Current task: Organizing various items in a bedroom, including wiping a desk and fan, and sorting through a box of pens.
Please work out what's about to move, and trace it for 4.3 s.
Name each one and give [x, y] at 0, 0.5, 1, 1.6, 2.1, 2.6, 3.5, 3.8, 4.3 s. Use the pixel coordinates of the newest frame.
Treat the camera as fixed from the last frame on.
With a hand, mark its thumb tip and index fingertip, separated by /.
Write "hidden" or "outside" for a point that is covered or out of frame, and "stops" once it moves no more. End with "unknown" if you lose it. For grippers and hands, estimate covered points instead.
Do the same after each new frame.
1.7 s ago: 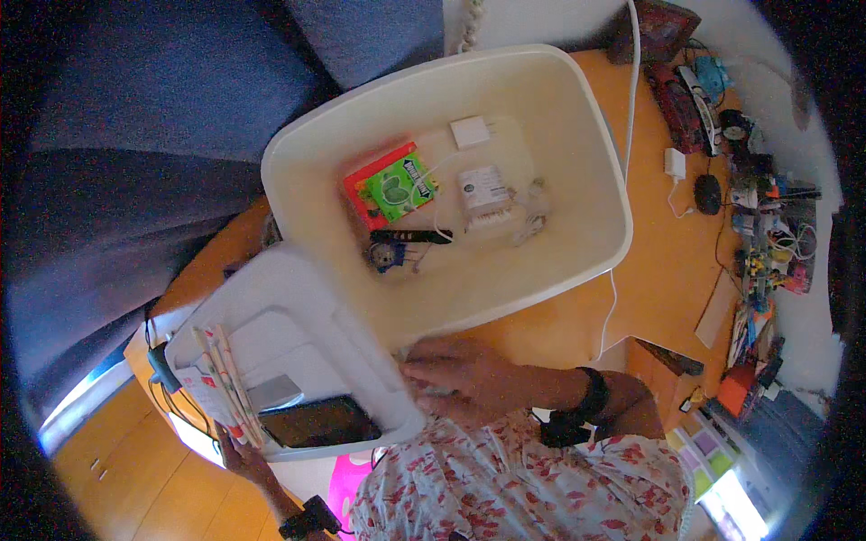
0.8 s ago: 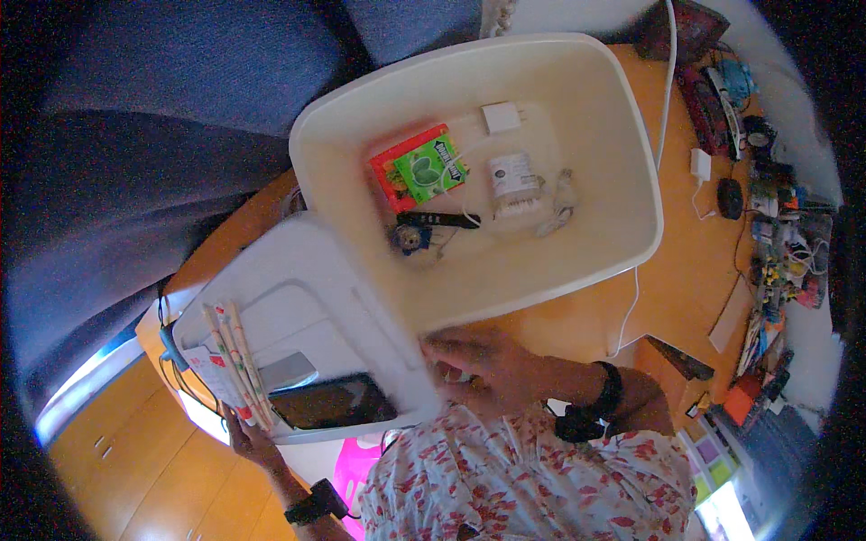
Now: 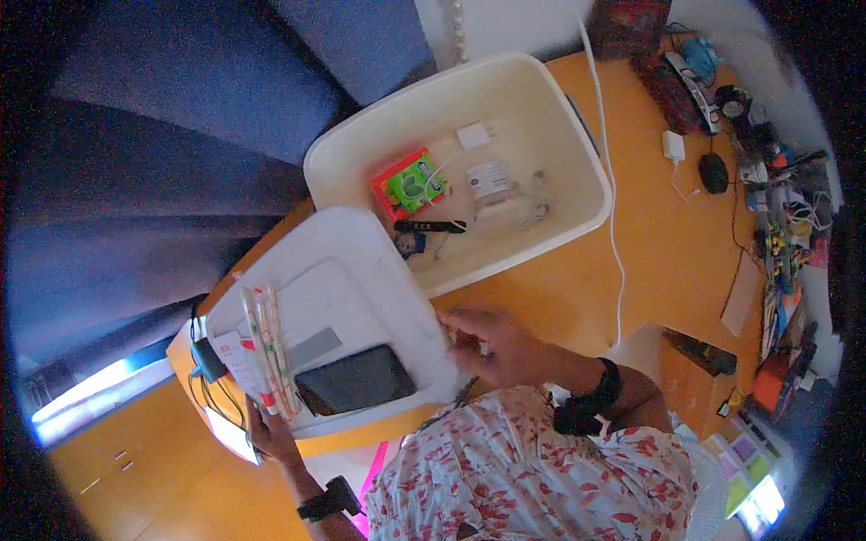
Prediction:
white plastic storage box lid: [332, 329] [417, 216] [441, 178] [445, 175] [452, 170] [447, 171] [445, 171] [445, 162] [425, 138]
left hand: [264, 408]/[249, 392] [300, 302]/[286, 285] [344, 240]/[321, 228] [356, 236]/[331, 223] [356, 234]/[342, 223] [356, 240]/[341, 229] [356, 244]/[345, 223] [360, 225]/[365, 234] [290, 394]/[297, 391]
right hand: [454, 354]/[437, 310] [542, 218]/[548, 196] [554, 155]/[566, 145] [547, 154]/[558, 147] [550, 146]/[556, 164] [554, 140]/[549, 160] [547, 126]/[552, 140] [562, 115]/[551, 116] [546, 114]/[536, 124]

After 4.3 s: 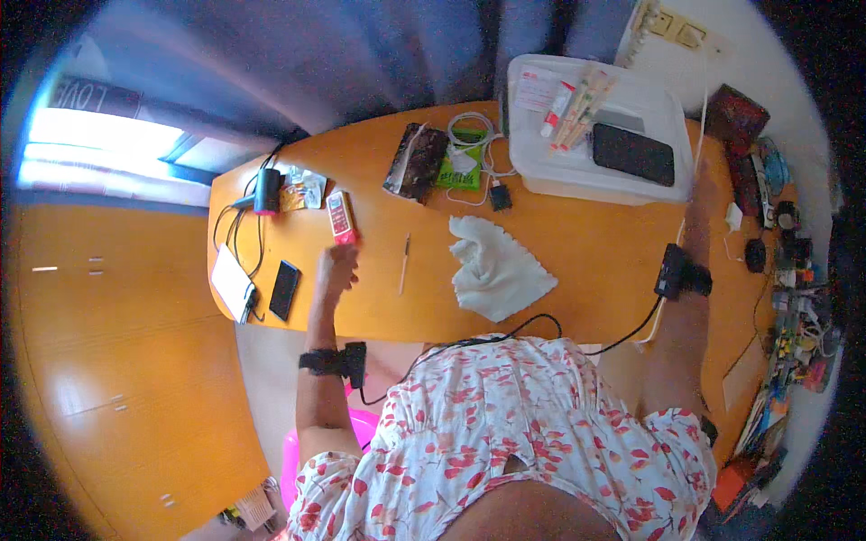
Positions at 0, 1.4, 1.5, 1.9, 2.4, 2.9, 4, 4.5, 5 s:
pale green cleaning cloth: [497, 270] [539, 247] [534, 250] [424, 228] [567, 257] [646, 235] [594, 267] [636, 239] [624, 214]
thin pen refill: [405, 264] [622, 253] [629, 255] [644, 261] [665, 284] [655, 296] [654, 285] stops
left hand: [353, 245]/[359, 249] [537, 261]/[545, 239] [524, 270]/[535, 251] [434, 237]/[433, 225] [556, 269]/[563, 259] [632, 269]/[650, 245] [559, 302]/[595, 282] [609, 275]/[645, 250] [594, 224]/[615, 212]
right hand: [698, 165]/[685, 170] [614, 248]/[603, 253] [623, 253]/[613, 259] [636, 264]/[642, 262] [662, 295]/[669, 288] [661, 305]/[663, 303] [660, 300]/[668, 297] stops

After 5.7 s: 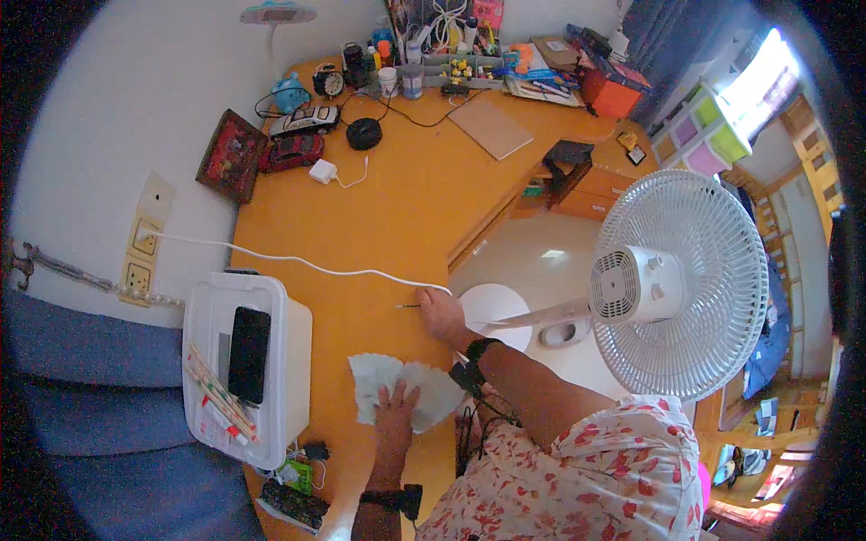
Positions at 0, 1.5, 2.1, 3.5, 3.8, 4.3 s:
pale green cleaning cloth: [402, 391] [354, 401] [385, 375] [394, 483] outside [390, 505]
thin pen refill: [409, 306] [404, 306] [403, 307] [405, 274] hidden hidden
left hand: [409, 410]/[418, 388] [354, 402]/[348, 387] [423, 398]/[414, 372] [429, 473]/[419, 459] [420, 531]/[399, 537] [420, 487]/[397, 480]
right hand: [422, 301]/[422, 287] [419, 305]/[416, 290] [422, 302]/[419, 294] [409, 278]/[409, 261] [394, 267]/[399, 256] [373, 364]/[367, 353]

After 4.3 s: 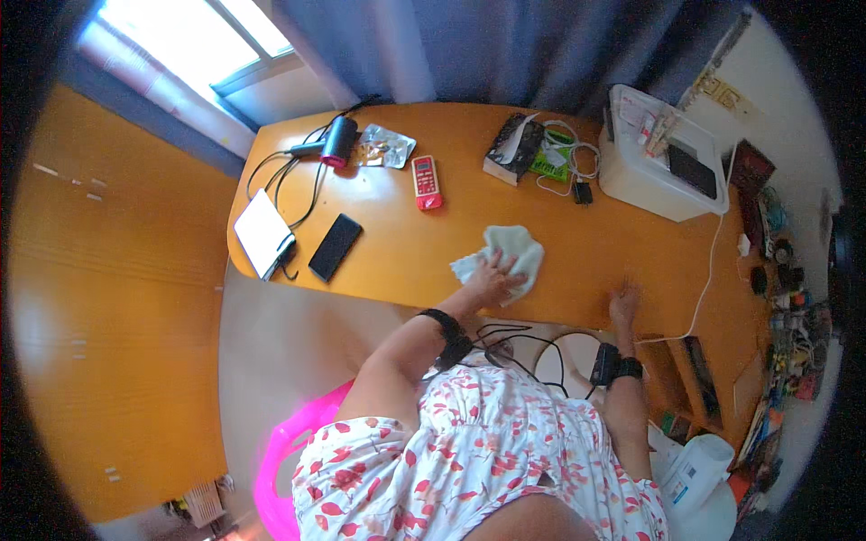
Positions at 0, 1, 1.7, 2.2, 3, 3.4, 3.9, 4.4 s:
pale green cleaning cloth: [503, 261] [480, 249] [481, 260] [481, 226] [537, 249] stops
thin pen refill: hidden [587, 389] [578, 428] [512, 538] outside outside outside outside
left hand: [497, 297]/[515, 275] [477, 260]/[495, 258] [491, 247]/[508, 235] [475, 228]/[489, 208] [533, 382]/[545, 378] [513, 498]/[520, 502] outside outside
right hand: [609, 282]/[618, 280] [590, 397]/[587, 390] [558, 424]/[561, 408] [528, 527]/[521, 524] outside outside outside outside

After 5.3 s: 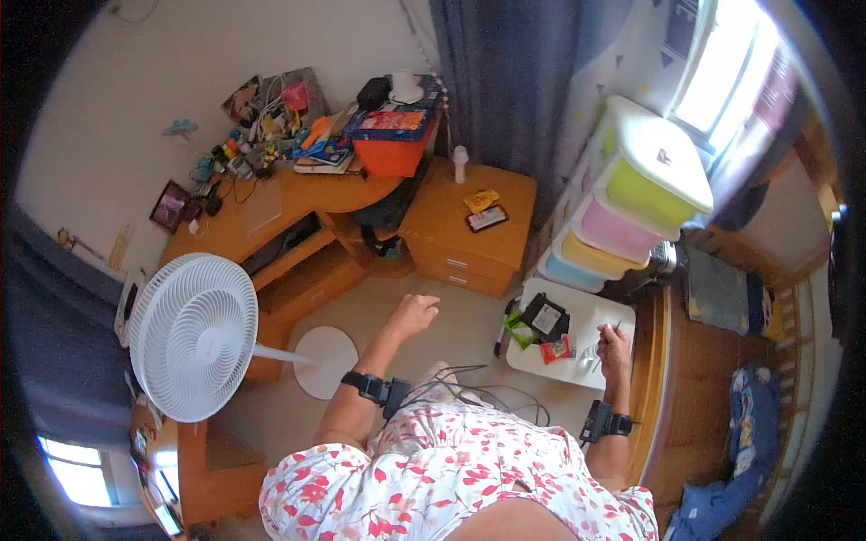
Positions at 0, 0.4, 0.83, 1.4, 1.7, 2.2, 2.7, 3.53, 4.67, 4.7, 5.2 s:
thin pen refill: [617, 326] [564, 246] [502, 172] hidden hidden hidden hidden hidden hidden hidden hidden
cardboard box of pens: [344, 119] [344, 119] [344, 119] [344, 119] [363, 107] [361, 106] [355, 102] [357, 102] [347, 118] stops
left hand: [436, 306]/[437, 297] [389, 218]/[389, 216] [357, 155]/[357, 159] [352, 141]/[350, 144] [359, 133]/[358, 127] [344, 117]/[343, 119] [328, 118]/[333, 120] [323, 124]/[329, 125] [303, 141]/[311, 140] [308, 139]/[313, 140] [330, 136]/[330, 142]
right hand: [608, 322]/[603, 327] [566, 261]/[563, 267] [495, 175]/[499, 184] [452, 138]/[458, 151] [453, 143]/[460, 153] [452, 139]/[459, 147] [453, 140]/[460, 148] [458, 142]/[466, 153] [463, 144]/[469, 150] [461, 143]/[468, 150] [456, 137]/[459, 145]

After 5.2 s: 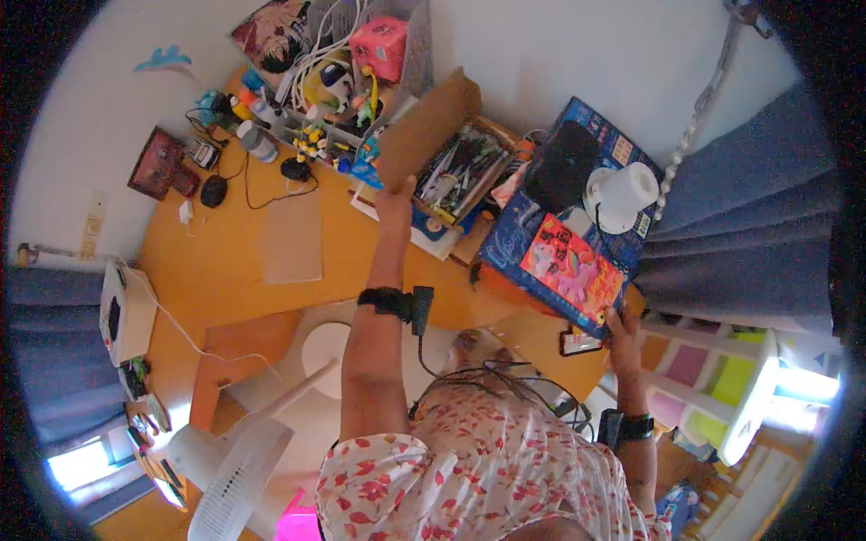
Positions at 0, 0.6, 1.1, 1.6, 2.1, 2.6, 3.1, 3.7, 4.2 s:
cardboard box of pens: [461, 170] [423, 171] [671, 371] [664, 424] [644, 461] [629, 461] [630, 460] [633, 444] [658, 452]
flat blue printed box: [572, 216] [574, 217] [569, 208] [564, 198] stops
left hand: [413, 173]/[409, 172] [353, 178]/[349, 177] [611, 306]/[601, 267] [683, 387]/[688, 361] [677, 431]/[676, 427] [669, 428]/[666, 428] [670, 425]/[663, 424] [682, 405]/[679, 397] [638, 441]/[662, 430]
right hand: [609, 306]/[603, 305] [607, 298]/[602, 297] [677, 338]/[663, 342] [683, 430]/[677, 416] [671, 460]/[662, 445] [658, 464]/[648, 448] [662, 461]/[652, 445] [671, 458]/[661, 446] [675, 452]/[668, 437]

